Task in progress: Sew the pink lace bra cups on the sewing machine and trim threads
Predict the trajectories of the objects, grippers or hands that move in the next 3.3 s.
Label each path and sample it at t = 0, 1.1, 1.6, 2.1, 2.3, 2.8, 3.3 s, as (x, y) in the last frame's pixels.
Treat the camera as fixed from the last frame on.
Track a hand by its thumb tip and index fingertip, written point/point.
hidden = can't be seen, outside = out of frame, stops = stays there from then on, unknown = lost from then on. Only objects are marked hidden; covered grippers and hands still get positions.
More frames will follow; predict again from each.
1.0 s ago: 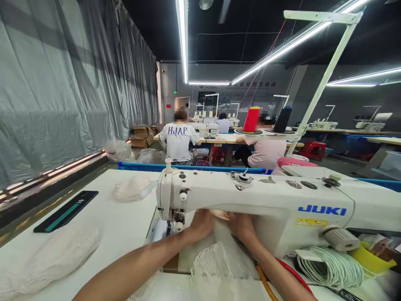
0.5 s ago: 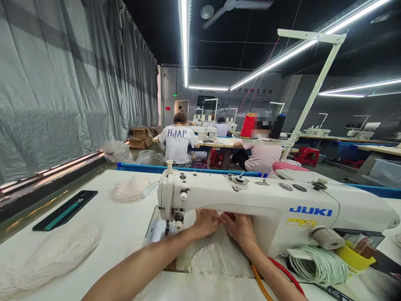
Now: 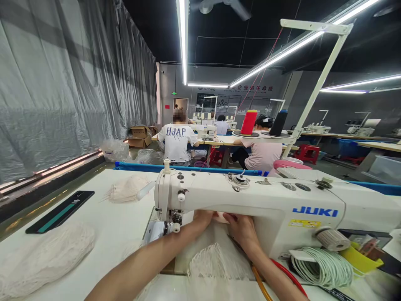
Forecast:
sheer mesh cup lining: hidden hidden (218, 230) (237, 291) outside outside outside
right hand: (223, 211)/(224, 206) (226, 215)/(226, 211) (228, 216)/(225, 221) unknown

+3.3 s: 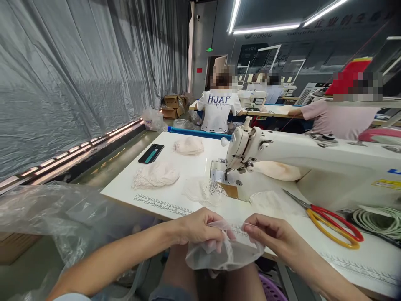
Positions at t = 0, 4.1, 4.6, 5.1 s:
sheer mesh cup lining: hidden hidden (283, 196) (358, 196)
right hand: (241, 224)/(246, 237) (266, 168)/(266, 163) (276, 170)/(278, 166) (377, 185)/(369, 179)

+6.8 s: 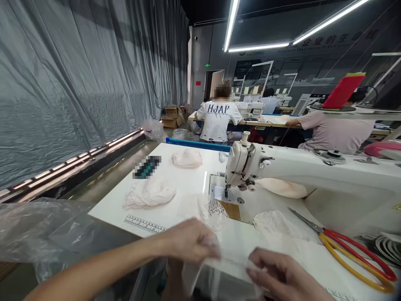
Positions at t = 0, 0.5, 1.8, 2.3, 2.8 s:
pink lace bra cup piece: (212, 212) (216, 217) (221, 221) stops
sheer mesh cup lining: (224, 272) (213, 226) (210, 222) stops
left hand: (217, 250)/(214, 256) (202, 208)/(203, 212) (219, 201)/(221, 203) stops
right hand: (243, 246)/(251, 264) (240, 230)/(234, 227) (239, 216)/(228, 216) (238, 217)/(228, 216) (239, 219)/(228, 219)

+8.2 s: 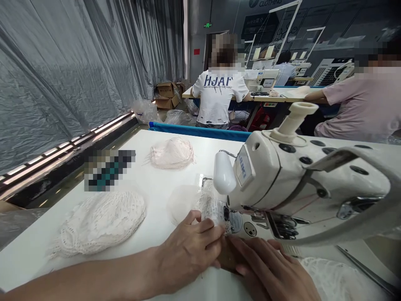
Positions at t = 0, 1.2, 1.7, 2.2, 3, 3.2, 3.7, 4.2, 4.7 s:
pink lace bra cup piece: (213, 209) (210, 195) (215, 221) (216, 214) (216, 214) (215, 214) (216, 213) (214, 205) (213, 199)
sheer mesh cup lining: (188, 203) (185, 194) (198, 215) (189, 210) (190, 211) (189, 211) (190, 210) (189, 206) (188, 204)
left hand: (224, 257)/(221, 245) (226, 256)/(223, 223) outside/(221, 264) (234, 294)/(230, 235) (229, 258)/(221, 250) (220, 243)/(217, 254) (241, 286)/(226, 245) (243, 285)/(230, 238) (242, 266)/(230, 233)

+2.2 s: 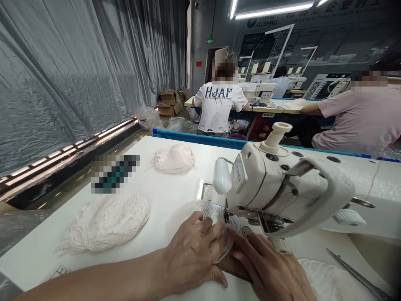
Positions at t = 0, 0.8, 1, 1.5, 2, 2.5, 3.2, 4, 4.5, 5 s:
pink lace bra cup piece: (216, 217) (216, 218) (216, 217) (216, 216) (215, 208) (214, 203) (212, 201) (221, 275) (222, 263) (227, 251)
sheer mesh cup lining: (191, 213) (192, 214) (191, 213) (192, 213) (191, 209) (190, 207) (191, 201) outside outside (218, 292)
left hand: (232, 293)/(230, 238) (228, 258)/(220, 252) (220, 244)/(216, 255) (239, 285)/(226, 247) (241, 284)/(230, 240) (240, 266)/(229, 236) (235, 259)/(224, 239) (218, 261)/(211, 249) (221, 244)/(222, 239) (225, 258)/(222, 252)
right hand: (241, 249)/(230, 226) (239, 263)/(230, 249) (238, 261)/(228, 249) (240, 263)/(228, 248) (244, 260)/(231, 242) (240, 255)/(230, 235) (244, 258)/(231, 240) (240, 266)/(238, 274) (243, 274)/(230, 259) (237, 275)/(230, 251)

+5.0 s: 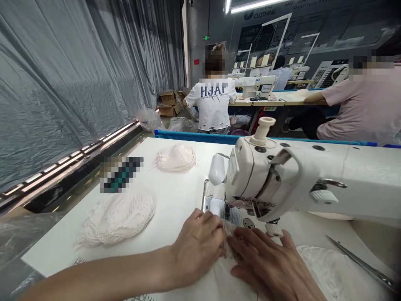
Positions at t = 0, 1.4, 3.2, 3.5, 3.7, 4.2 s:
pink lace bra cup piece: (227, 241) (232, 221) (219, 204) (218, 201) (218, 200) (221, 207)
sheer mesh cup lining: (219, 278) (214, 206) (207, 196) (205, 193) (205, 193) (207, 199)
left hand: (226, 247)/(223, 242) (223, 229)/(232, 229) (220, 227)/(225, 225) (224, 223)/(226, 222) (222, 223)/(226, 223) (217, 226)/(221, 234)
right hand: (235, 260)/(230, 241) (250, 238)/(240, 236) (235, 249)/(233, 222) (235, 246)/(232, 221) (236, 250)/(234, 223) (256, 243)/(247, 233)

